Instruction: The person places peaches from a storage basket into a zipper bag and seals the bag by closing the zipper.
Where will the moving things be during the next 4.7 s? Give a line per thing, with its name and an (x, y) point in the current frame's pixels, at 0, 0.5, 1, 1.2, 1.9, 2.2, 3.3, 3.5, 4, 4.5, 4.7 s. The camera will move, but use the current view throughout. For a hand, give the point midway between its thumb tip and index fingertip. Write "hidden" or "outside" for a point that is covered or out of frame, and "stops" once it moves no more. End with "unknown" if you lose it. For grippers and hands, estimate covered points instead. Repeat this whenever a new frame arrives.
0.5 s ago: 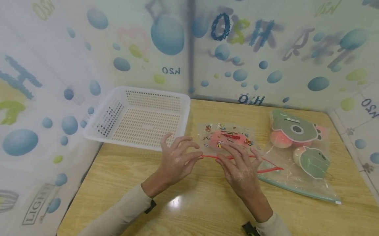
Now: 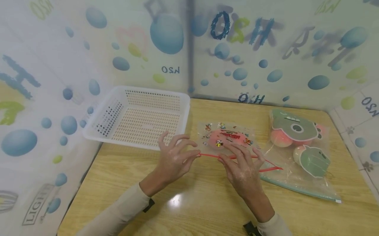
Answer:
left hand: (196, 155) (195, 154) (195, 153) (194, 153) (193, 152) (193, 152) (190, 152) (190, 151) (190, 151) (188, 149) (187, 149)
right hand: (217, 157) (220, 157) (223, 157) (224, 157) (230, 158) (232, 158) (241, 160) (244, 160) (252, 161) (258, 159) (260, 159)

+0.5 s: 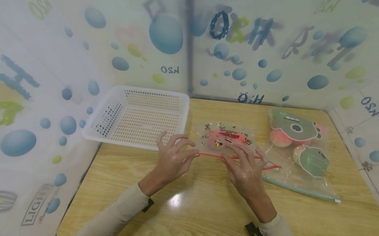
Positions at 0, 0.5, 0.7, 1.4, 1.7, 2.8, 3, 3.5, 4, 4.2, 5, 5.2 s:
left hand: (194, 154) (194, 153) (194, 153) (193, 152) (192, 152) (189, 152) (189, 151) (189, 151) (187, 149) (186, 149) (186, 161) (188, 169)
right hand: (219, 157) (222, 157) (224, 157) (229, 158) (231, 158) (240, 160) (243, 160) (251, 161) (257, 159) (259, 159) (261, 171) (260, 177)

